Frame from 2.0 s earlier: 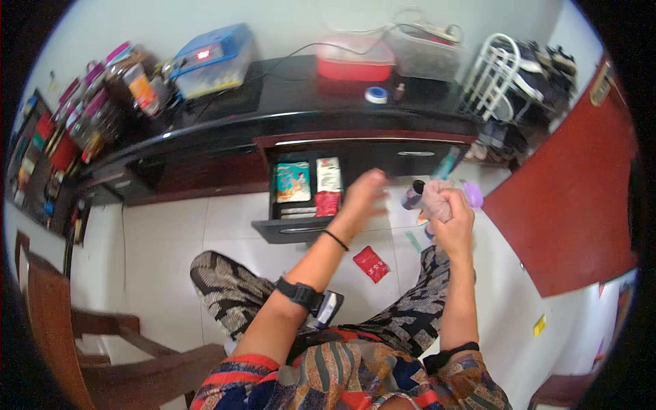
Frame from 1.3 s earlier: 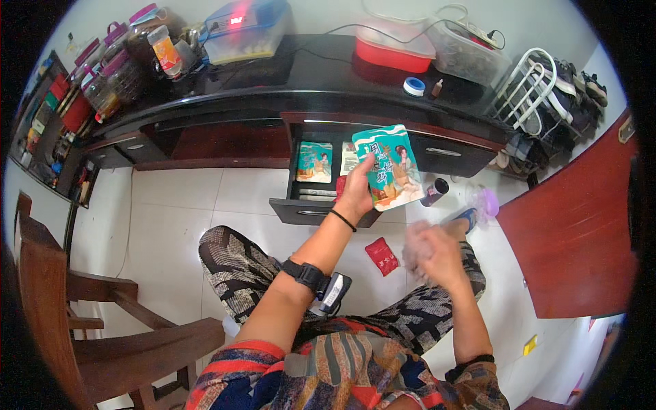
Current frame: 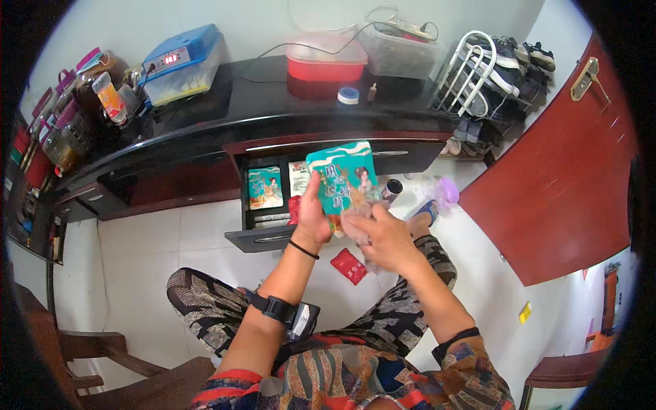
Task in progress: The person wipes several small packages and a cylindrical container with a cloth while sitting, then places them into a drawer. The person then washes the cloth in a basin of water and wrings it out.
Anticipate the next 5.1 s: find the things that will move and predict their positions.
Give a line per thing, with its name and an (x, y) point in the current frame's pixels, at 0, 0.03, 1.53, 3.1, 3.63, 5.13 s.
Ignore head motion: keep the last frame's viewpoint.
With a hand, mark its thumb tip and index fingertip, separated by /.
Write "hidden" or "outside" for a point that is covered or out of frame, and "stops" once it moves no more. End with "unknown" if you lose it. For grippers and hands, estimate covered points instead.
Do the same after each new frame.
teal illustrated pouch: (343, 186) (341, 185) (346, 179) (316, 173) (316, 172) hidden
pinkish-brown cloth: (361, 228) (364, 228) (386, 212) (351, 227) (326, 240) (365, 250)
left hand: (316, 169)/(347, 163) (313, 168)/(344, 161) (330, 177)/(353, 161) (288, 167)/(334, 144) (299, 168)/(336, 148) unknown
right hand: (363, 237)/(351, 214) (369, 242)/(357, 218) (384, 199)/(390, 182) (349, 249)/(340, 230) (321, 244)/(323, 220) (363, 248)/(368, 209)

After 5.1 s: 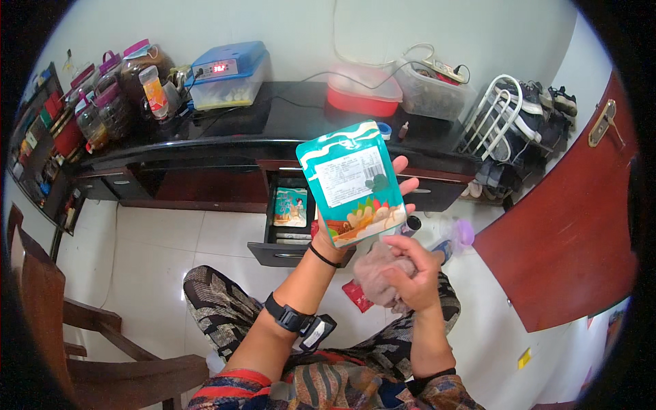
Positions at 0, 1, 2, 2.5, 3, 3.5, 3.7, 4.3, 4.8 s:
teal illustrated pouch: hidden (377, 199) hidden hidden (406, 205) (416, 203) (412, 210) (420, 210) (422, 211)
pinkish-brown cloth: (381, 273) (369, 261) (410, 253) (418, 251) (419, 251) (401, 250) (412, 246) (424, 250) (426, 252)
right hand: (380, 271)/(389, 237) (352, 273)/(361, 250) (397, 257)/(420, 225) (404, 258)/(429, 226) (406, 258)/(429, 227) (388, 261)/(407, 234) (401, 255)/(418, 226) (412, 258)/(433, 231) (414, 259)/(437, 233)

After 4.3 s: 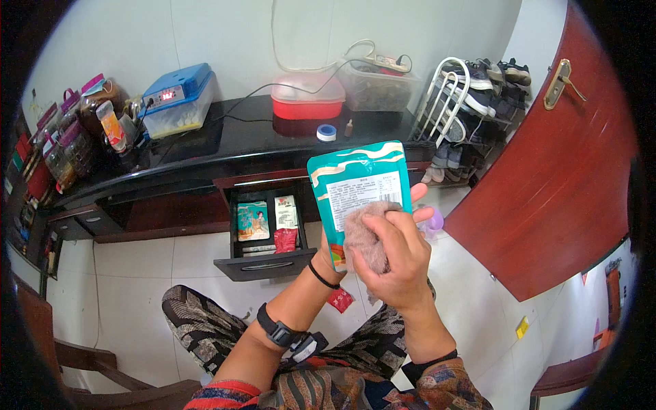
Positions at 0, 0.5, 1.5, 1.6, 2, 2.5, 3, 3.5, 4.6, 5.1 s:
teal illustrated pouch: (361, 202) (361, 202) (458, 139) (513, 127) (553, 136) (559, 113) (577, 116) (562, 120) (459, 144) (444, 140)
pinkish-brown cloth: (367, 239) (368, 240) (460, 212) (506, 207) (502, 242) (496, 221) (505, 202) (502, 201) (465, 215) (439, 206)
left hand: (354, 183)/(402, 174) (357, 182)/(406, 173) (439, 124)/(485, 141) (491, 96)/(532, 133) (555, 128)/(527, 95) (567, 99)/(546, 76) (573, 122)/(567, 124) (534, 145)/(548, 136) (450, 144)/(467, 142) (425, 140)/(455, 141)
right hand: (358, 249)/(370, 219) (359, 250)/(373, 219) (457, 193)/(476, 169) (511, 183)/(530, 163) (538, 193)/(541, 179) (530, 186)/(523, 156) (558, 153)/(550, 135) (550, 159)/(545, 139) (481, 172)/(488, 159) (438, 200)/(440, 183)

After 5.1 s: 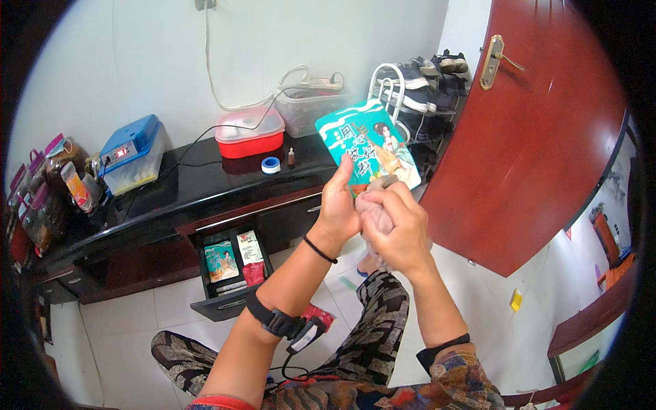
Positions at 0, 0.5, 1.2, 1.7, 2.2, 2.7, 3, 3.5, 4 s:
teal illustrated pouch: (369, 150) (351, 172) (315, 175) (299, 206) (310, 215) (311, 220) (302, 222) (299, 231) (211, 262)
pinkish-brown cloth: (375, 213) (410, 224) (380, 243) (356, 258) (344, 206) (353, 231) (333, 242) (334, 294) (324, 281)
left hand: (350, 154)/(382, 147) (307, 161)/(352, 152) (281, 171)/(309, 158) (267, 204)/(292, 188) (279, 210)/(303, 194) (278, 213)/(305, 197) (277, 218)/(299, 200) (287, 230)/(297, 228) (208, 260)/(210, 260)
right hand: (373, 208)/(371, 191) (412, 197)/(416, 177) (383, 217)/(385, 200) (350, 233)/(347, 219) (340, 204)/(340, 181) (346, 213)/(348, 196) (328, 249)/(329, 233) (333, 255)/(328, 258) (314, 259)/(312, 259)

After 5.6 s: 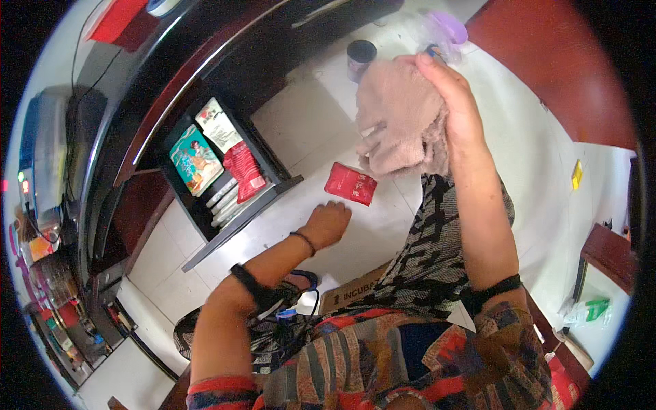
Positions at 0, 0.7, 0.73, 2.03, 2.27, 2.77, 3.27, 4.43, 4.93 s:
pinkish-brown cloth: (402, 118) (405, 111) (409, 108) (326, 207) (265, 131) (355, 265) (335, 226) (358, 139) (396, 240)
red packet: (351, 183) (353, 205) (348, 204) (248, 200) (281, 218) (273, 232) (284, 217) (349, 230) (297, 212)
left hand: (342, 226)/(344, 213) (350, 208)/(352, 197) (347, 207)/(350, 192) (258, 180)/(260, 142) (290, 197)/(281, 159) (221, 198)/(273, 136) (251, 260)/(323, 118) (365, 195)/(369, 136) (226, 177)/(299, 130)
right hand: (422, 55)/(395, 59) (435, 53)/(401, 58) (441, 52)/(403, 57) (345, 209)/(315, 189) (284, 143)/(241, 123) (289, 211)/(263, 162) (271, 180)/(255, 145) (325, 111)/(331, 79) (376, 218)/(367, 151)

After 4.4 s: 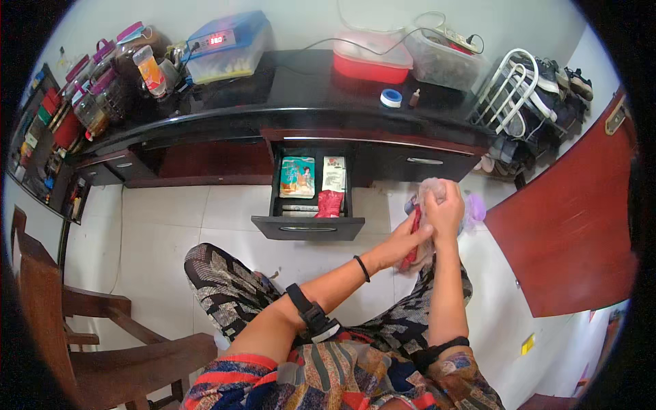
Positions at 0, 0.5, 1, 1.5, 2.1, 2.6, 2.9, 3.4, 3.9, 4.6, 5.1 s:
pinkish-brown cloth: (429, 210) (411, 275) (439, 252) (393, 258) (375, 219) (433, 211) (394, 228) (428, 207) (409, 250) (384, 234) (411, 243)
red packet: (412, 238) (403, 216) (465, 193) (383, 185) (373, 174) (374, 188) (379, 188) (391, 208) (391, 187) (391, 186) (405, 193)
left hand: (429, 223)/(432, 212) (389, 187)/(416, 194) (396, 179)/(398, 172) (358, 167)/(395, 154) (338, 164)/(391, 153) (372, 180)/(384, 173) (372, 191)/(386, 174) (379, 206)/(399, 189) (367, 171)/(390, 162) (351, 166)/(401, 171) (408, 194)/(416, 187)
right hand: (426, 195)/(435, 186) (415, 250)/(418, 228) (463, 231)/(470, 220) (386, 254)/(398, 217) (374, 225)/(379, 198) (438, 195)/(449, 178) (392, 227)/(408, 206) (434, 184)/(447, 169) (412, 239)/(424, 220) (384, 228)/(393, 210) (417, 219)/(417, 205)

